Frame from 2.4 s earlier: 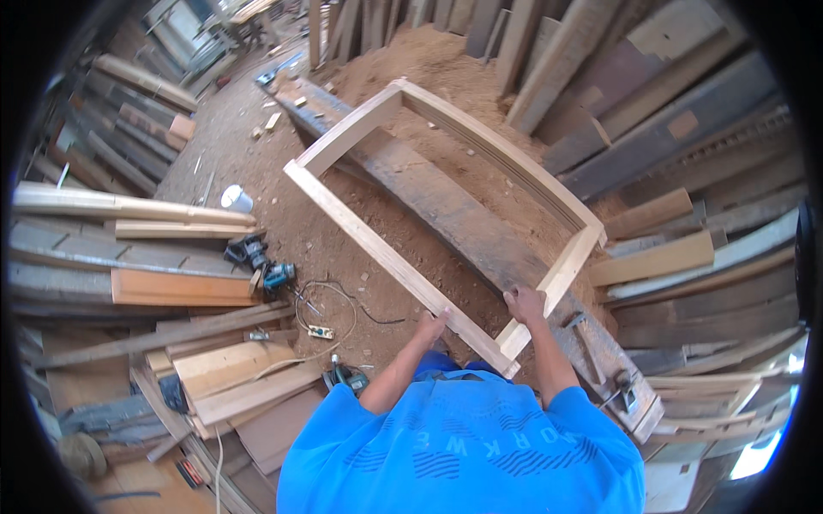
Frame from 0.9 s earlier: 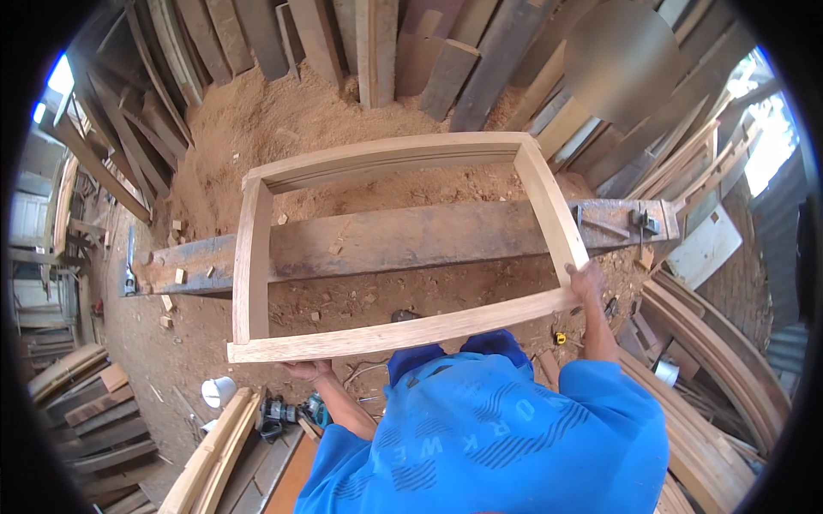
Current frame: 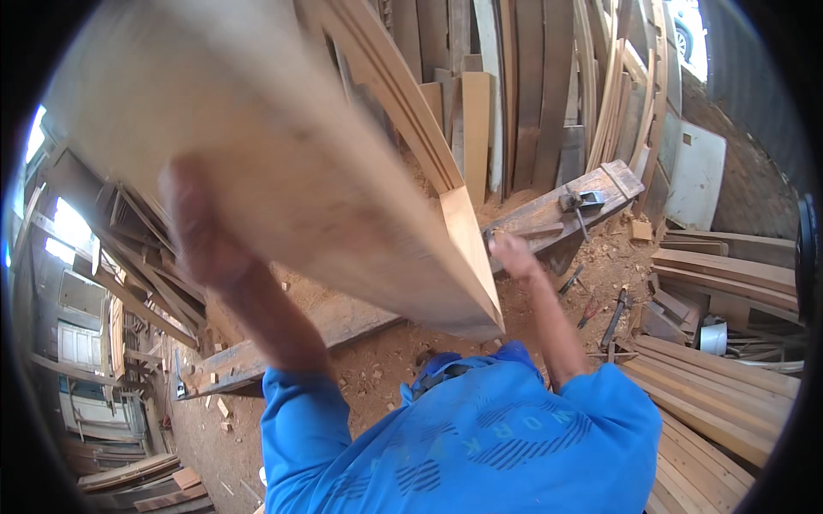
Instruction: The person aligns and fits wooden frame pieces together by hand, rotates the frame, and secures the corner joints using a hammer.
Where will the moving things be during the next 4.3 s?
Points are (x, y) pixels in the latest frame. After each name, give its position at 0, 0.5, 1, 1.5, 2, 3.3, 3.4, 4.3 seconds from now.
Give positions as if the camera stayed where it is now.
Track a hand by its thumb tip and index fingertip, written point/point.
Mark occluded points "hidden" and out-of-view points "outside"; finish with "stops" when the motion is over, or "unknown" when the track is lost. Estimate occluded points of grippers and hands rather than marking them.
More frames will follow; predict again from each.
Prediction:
rectangular wooden frame: (347, 167) (610, 146) (640, 142) (575, 133) (576, 139) (608, 143) (621, 155) (605, 169)
left hand: (166, 204)/(175, 151) (602, 309)/(608, 153) (483, 336)/(485, 310) (522, 323)/(520, 298) (520, 334)/(519, 304) (467, 112)/(442, 82) (469, 116)/(451, 87) (428, 144)/(408, 113)

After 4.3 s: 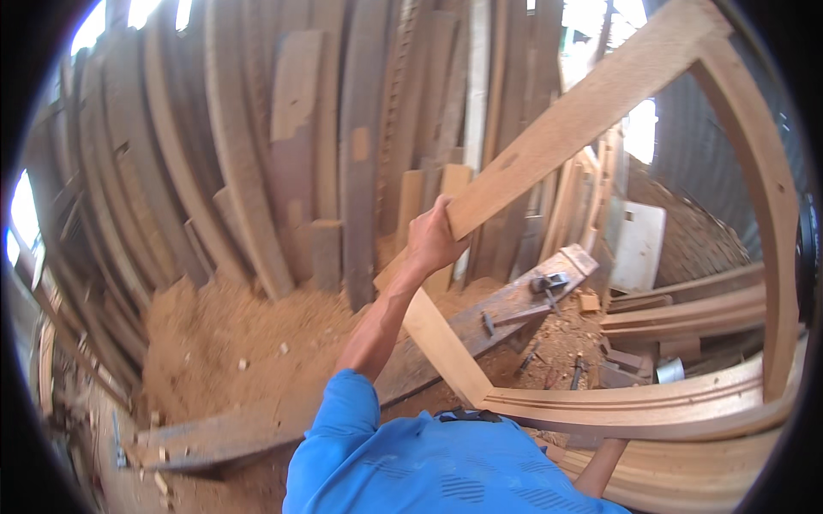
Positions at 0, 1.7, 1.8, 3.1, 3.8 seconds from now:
rectangular wooden frame: (604, 251) (379, 379) (380, 375) (364, 398) (367, 392)
left hand: (464, 232)/(450, 202) (297, 349)/(295, 328) (299, 348)/(297, 327) (478, 428)/(464, 407) (393, 453)/(364, 479)
right hand: (660, 394)/(649, 377) (488, 405)/(484, 410) (506, 385)/(507, 389) (526, 362)/(530, 360) (494, 346)/(496, 333)

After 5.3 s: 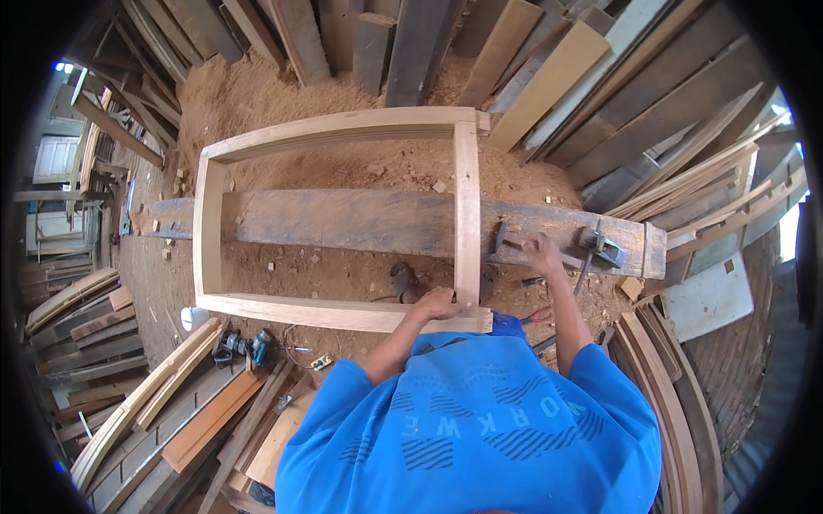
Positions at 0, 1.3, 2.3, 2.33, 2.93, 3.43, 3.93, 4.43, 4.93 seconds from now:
rectangular wooden frame: (341, 218) (348, 214) (350, 210) (350, 210) (355, 198) (352, 202) (348, 207) (348, 207) (338, 213)
hammer with wooden handle: (525, 249) (526, 120) (491, 93) (493, 85) (535, 165) (520, 170) (496, 145) (495, 143) (524, 197)
left hand: (470, 307)/(447, 301) (480, 218)/(451, 209) (477, 223)/(453, 216) (477, 223)/(453, 216) (480, 197)/(451, 169) (474, 161)/(451, 134) (477, 173)/(450, 160) (478, 170)/(452, 155) (454, 139)/(442, 151)
right hand: (525, 241)/(529, 241) (540, 143)/(537, 131) (511, 93)/(503, 90) (512, 90)/(504, 86) (538, 181)/(535, 185) (529, 199)/(533, 183) (503, 171)/(503, 143) (500, 171)/(503, 143) (522, 209)/(523, 203)

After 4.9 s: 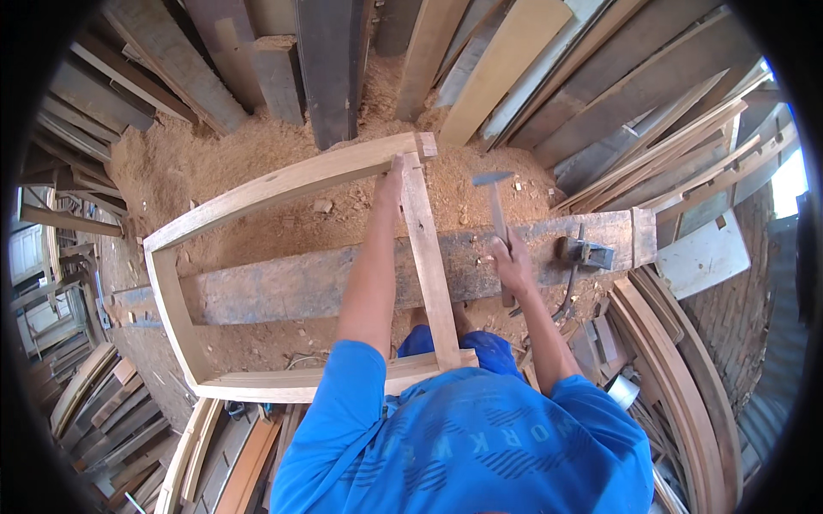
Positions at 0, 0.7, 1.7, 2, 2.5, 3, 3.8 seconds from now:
rectangular wooden frame: (301, 274) (317, 263) (337, 262) (338, 264) (330, 262) (327, 263) (318, 269)
hammer with wooden handle: (499, 225) (526, 258) (520, 256) (483, 203) (451, 197) (452, 194) (451, 181)
left hand: (407, 160)/(397, 171) (412, 151)/(418, 162) (383, 150)/(408, 160) (384, 154)/(411, 163) (387, 156)/(411, 163) stops
right hand: (498, 240)/(499, 231) (516, 273)/(523, 278) (511, 272)/(519, 272) (485, 230)/(495, 202) (460, 217)/(467, 193) (458, 210)/(463, 187) (456, 197)/(458, 174)

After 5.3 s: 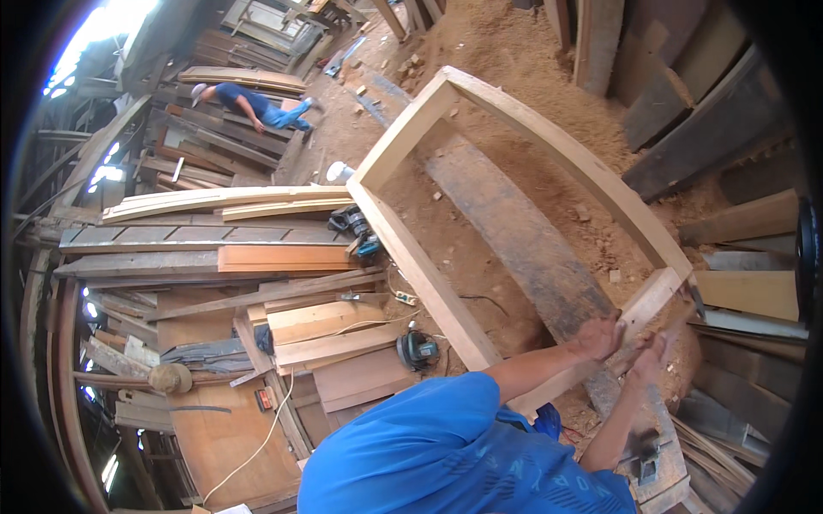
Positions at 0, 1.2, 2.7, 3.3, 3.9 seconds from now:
hammer with wooden handle: (674, 329) (668, 318) (694, 327) (629, 398) (629, 398)
left hand: (621, 328)/(616, 321) (601, 311)/(596, 301) (648, 250)/(633, 247) (641, 263)/(633, 256) (503, 402)/(512, 377)
right hand: (659, 332)/(665, 322) (652, 323)/(663, 312) (683, 334)/(675, 340) (611, 403)/(623, 407) (585, 309)/(627, 305)

